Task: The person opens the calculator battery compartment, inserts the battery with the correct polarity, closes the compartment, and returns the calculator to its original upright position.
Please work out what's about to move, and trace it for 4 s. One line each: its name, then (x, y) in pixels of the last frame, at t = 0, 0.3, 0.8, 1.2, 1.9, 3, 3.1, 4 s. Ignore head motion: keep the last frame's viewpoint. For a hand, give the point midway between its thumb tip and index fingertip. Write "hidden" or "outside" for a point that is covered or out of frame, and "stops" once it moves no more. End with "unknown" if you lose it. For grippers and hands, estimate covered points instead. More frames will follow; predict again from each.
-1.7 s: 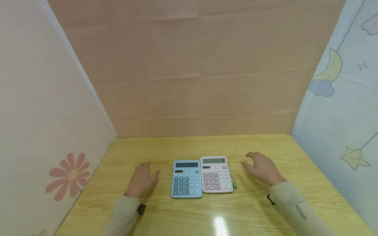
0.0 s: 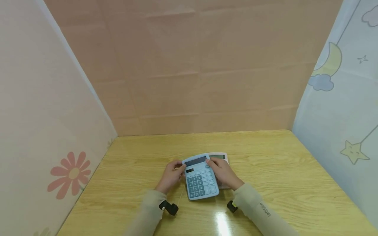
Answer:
blue calculator: (200, 176) (205, 175) (207, 172) (203, 171) (199, 175) (206, 185) stops
blue battery cover: hidden hidden hidden hidden (198, 161) (202, 172) (202, 172) (219, 160)
left hand: (188, 166) (201, 168) (208, 163) (205, 160) (197, 161) (199, 173) stops
right hand: (208, 163) (210, 161) (210, 158) (209, 160) (203, 165) (210, 180) (210, 179) (222, 165)

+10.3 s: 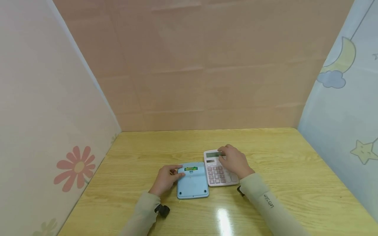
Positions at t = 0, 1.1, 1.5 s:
right hand: (222, 156) (244, 168) (241, 162)

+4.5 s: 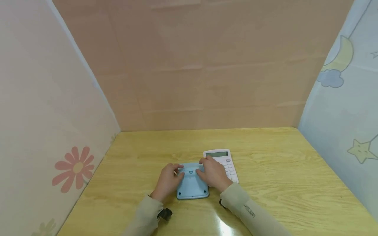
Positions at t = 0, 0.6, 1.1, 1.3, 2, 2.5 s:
blue calculator: (192, 181) (193, 180) (189, 175) (189, 174) (187, 170) (187, 169)
blue battery cover: (190, 169) (190, 169) (184, 164) (184, 163) hidden hidden
left hand: (187, 172) (189, 175) (185, 170) (185, 168) (186, 165) (185, 159)
right hand: (201, 170) (203, 176) (195, 166) (194, 165) (189, 163) (187, 166)

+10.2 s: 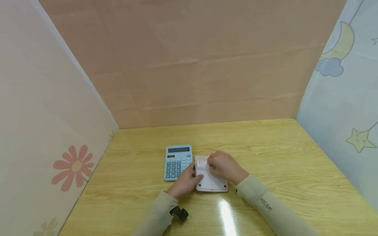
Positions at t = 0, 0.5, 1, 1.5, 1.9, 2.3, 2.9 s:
pink calculator: (210, 174) (210, 175) (210, 175) (210, 175) (209, 172) (207, 166) (210, 162)
left hand: (203, 169) (203, 169) (203, 170) (203, 170) (204, 164) (206, 155) (211, 160)
right hand: (213, 168) (215, 168) (214, 168) (212, 169) (212, 164) (209, 156) (217, 152)

